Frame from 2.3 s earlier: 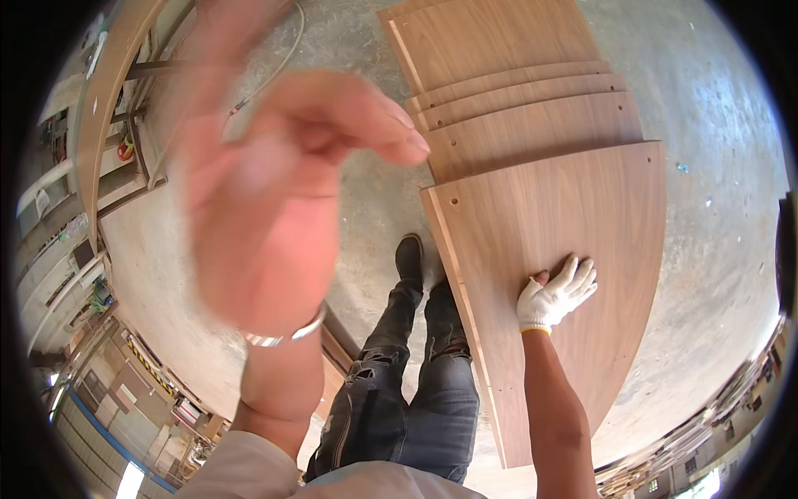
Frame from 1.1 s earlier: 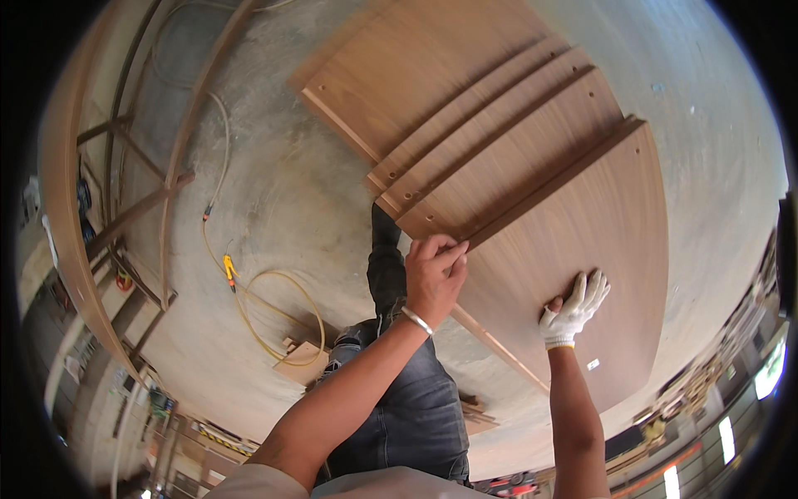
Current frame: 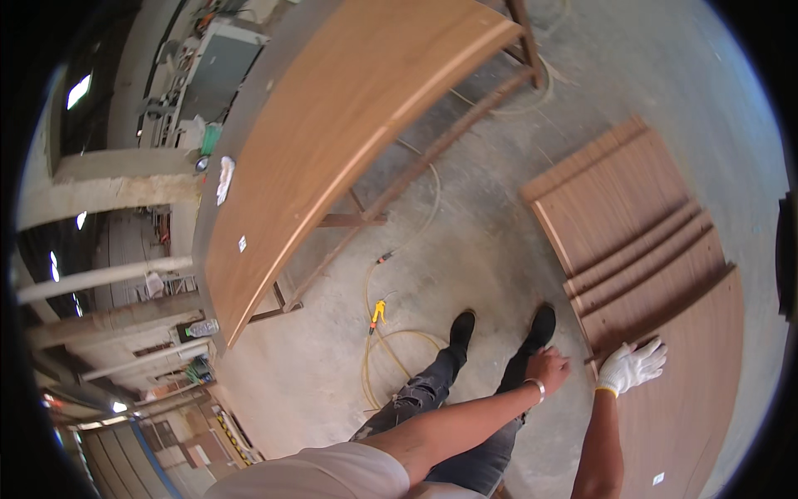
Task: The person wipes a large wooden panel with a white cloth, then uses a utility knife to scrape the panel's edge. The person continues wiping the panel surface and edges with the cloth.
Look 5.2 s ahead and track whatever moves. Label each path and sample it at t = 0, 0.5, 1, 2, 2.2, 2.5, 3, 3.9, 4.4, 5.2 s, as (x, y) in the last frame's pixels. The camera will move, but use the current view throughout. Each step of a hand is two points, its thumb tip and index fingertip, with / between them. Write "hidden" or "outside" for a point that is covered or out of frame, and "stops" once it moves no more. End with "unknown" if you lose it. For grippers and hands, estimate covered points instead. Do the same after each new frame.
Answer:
utility knife: (269, 85) (269, 85) (269, 85) (464, 86) (600, 269) (651, 250) (658, 256) (611, 301) (601, 308) (602, 308)
left hand: (568, 364)/(569, 361) (354, 227)/(350, 222) (297, 152)/(294, 145) (445, 78)/(432, 62) (574, 246)/(585, 251) (651, 237)/(645, 234) (654, 247)/(646, 240) (602, 291)/(596, 282) (589, 297)/(586, 290) (592, 294)/(588, 288)
right hand: (638, 347)/(662, 338) (630, 347)/(661, 337) (624, 355)/(653, 344) (654, 364)/(675, 366) (656, 373)/(675, 380) (654, 367)/(674, 374) (657, 366)/(678, 373) (664, 365)/(682, 373) stops

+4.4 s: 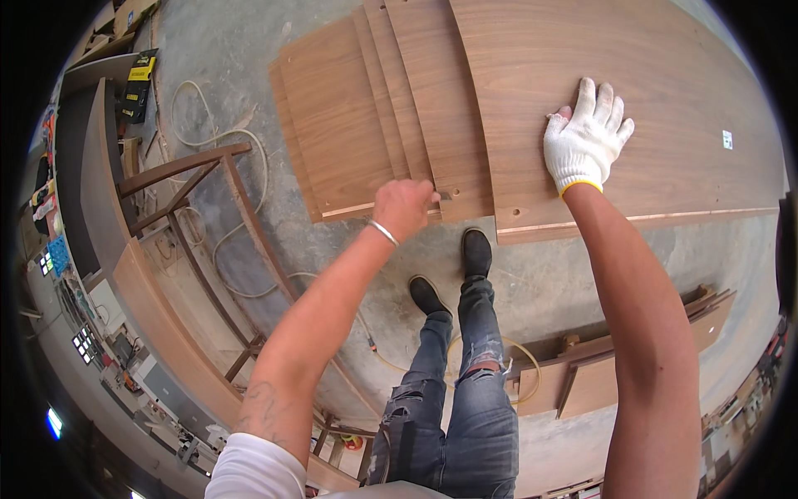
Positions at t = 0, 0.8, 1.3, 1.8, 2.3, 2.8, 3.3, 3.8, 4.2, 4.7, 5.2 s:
utility knife: (441, 196) (441, 195) (442, 212) (437, 277) (450, 299) (472, 266) (503, 215) (495, 179) (486, 117) (474, 93) (478, 87)
left hand: (435, 196)/(424, 199) (431, 193)/(420, 199) (433, 208)/(422, 214) (434, 277)/(423, 277) (450, 307)/(438, 304) (466, 157)/(448, 170) (489, 214)/(473, 224) (484, 178)/(471, 187) (479, 113)/(456, 126) (465, 92)/(453, 107) (468, 90)/(456, 101)

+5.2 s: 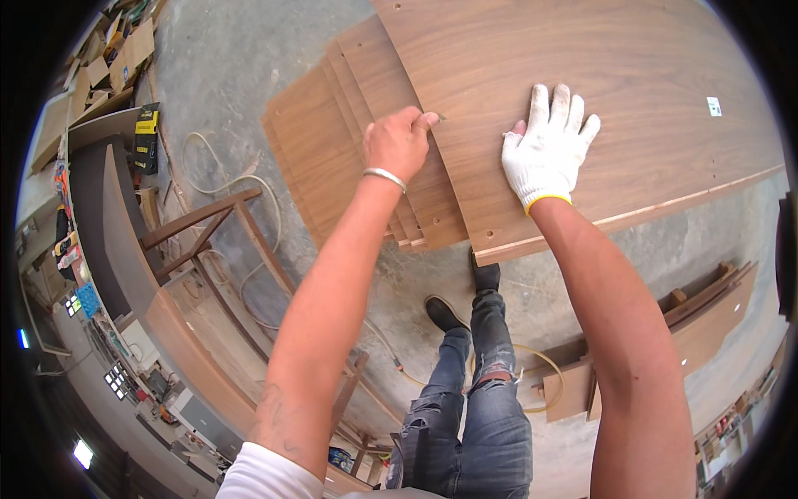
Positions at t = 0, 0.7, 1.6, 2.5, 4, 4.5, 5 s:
utility knife: (439, 119) (465, 204) (451, 165) (461, 203) (455, 266) (464, 257) (459, 250)
left hand: (433, 122)/(425, 134) (463, 197)/(446, 207) (448, 163)/(431, 174) (464, 205)/(449, 215) (471, 268)/(450, 271) (479, 259)/(470, 257) (476, 251)/(465, 245)

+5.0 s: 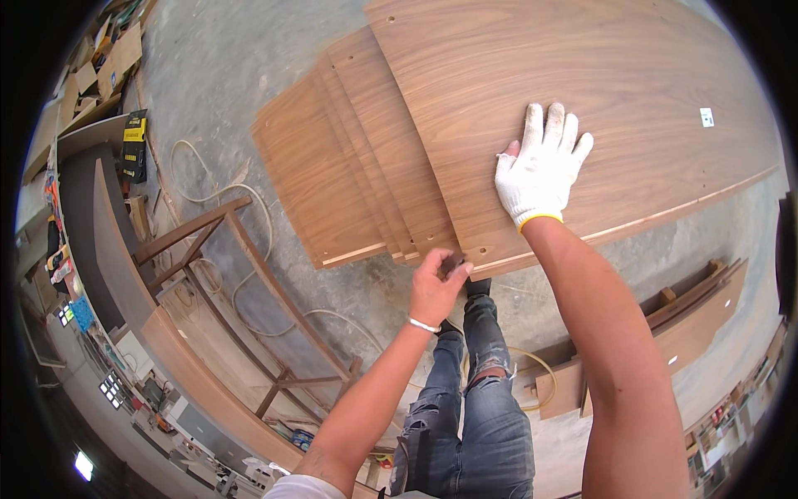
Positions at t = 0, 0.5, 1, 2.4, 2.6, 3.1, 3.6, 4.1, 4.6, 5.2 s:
utility knife: (451, 263) (417, 171) (429, 191) (404, 187) (408, 265) (435, 419) (408, 468) (382, 462) (314, 457) (236, 435)
left hand: (468, 264)/(457, 258) (432, 174)/(425, 178) (444, 192)/(437, 202) (406, 181)/(404, 197) (412, 254)/(411, 270) (439, 387)/(440, 391) (424, 431)/(428, 431) (388, 428)/(392, 423) (325, 427)/(329, 424) (287, 429)/(289, 429)
right hand: (518, 144)/(539, 106) (513, 146)/(533, 108) (514, 145)/(536, 108) (472, 183)/(463, 134) (467, 195)/(449, 153) (523, 323)/(516, 311) (581, 239)/(579, 229) (346, 406)/(343, 398) (435, 285)/(435, 274) (282, 382)/(281, 370)

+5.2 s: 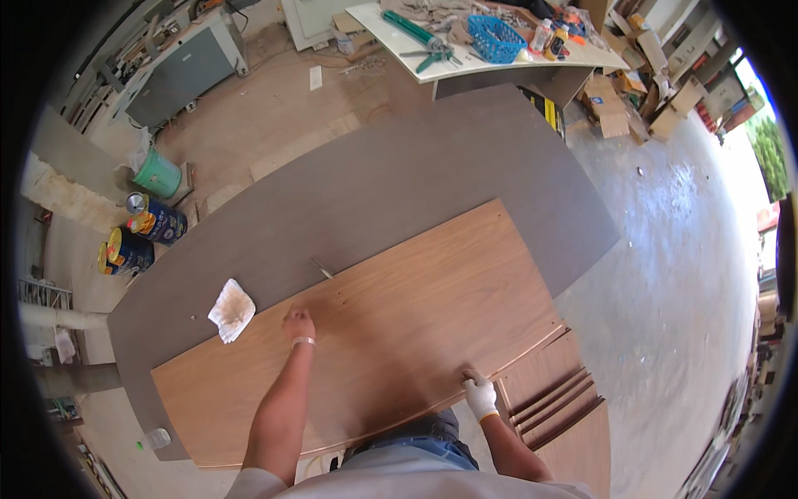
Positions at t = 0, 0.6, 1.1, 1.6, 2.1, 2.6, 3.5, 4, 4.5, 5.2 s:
white cloth: (232, 311) (232, 311) (242, 307) (281, 304) (305, 288) (288, 341) (195, 335) (190, 438) (192, 328) (269, 330)
left hand: (314, 310)/(310, 310) (317, 360)/(301, 345) (337, 369)/(317, 354) (339, 353)/(322, 340) (340, 355)/(324, 338) (310, 433)/(290, 421) (272, 424)/(251, 417) (279, 427)/(257, 420) (277, 425)/(254, 418) (265, 425)/(246, 420)
right hand: (473, 382)/(471, 373) (371, 321)/(371, 310) (262, 327)/(252, 309) (314, 333)/(303, 317) (324, 301)/(314, 272) (304, 352)/(293, 327) (203, 344)/(190, 329) (201, 436)/(194, 435) (205, 334)/(193, 326) (277, 332)/(270, 323)

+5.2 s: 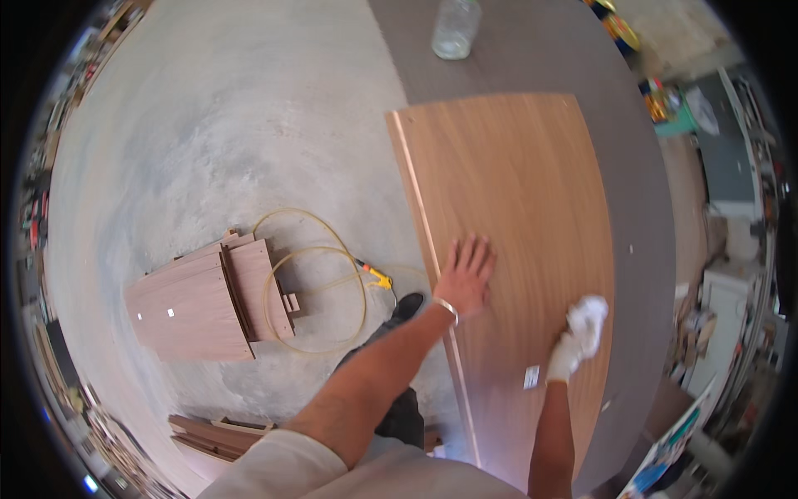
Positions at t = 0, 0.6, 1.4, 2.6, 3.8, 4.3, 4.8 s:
large wooden panel: (524, 293) (524, 293) (534, 359) (602, 366) (526, 382) (520, 355) (549, 384)
white cloth: (587, 322) (470, 459) (353, 464) (387, 454) (409, 463) (440, 469) (543, 446)
left hand: (482, 287)/(490, 251) (455, 398)/(484, 395) (472, 379)/(496, 390) (686, 369)/(687, 339) (596, 346)/(599, 332) (420, 333)/(440, 304) (479, 387)/(491, 379)
right hand: (581, 330)/(587, 315) (465, 460)/(469, 455) (350, 471)/(359, 464) (376, 460)/(384, 459) (402, 471)/(410, 469) (439, 480)/(446, 471) (541, 473)/(547, 442)

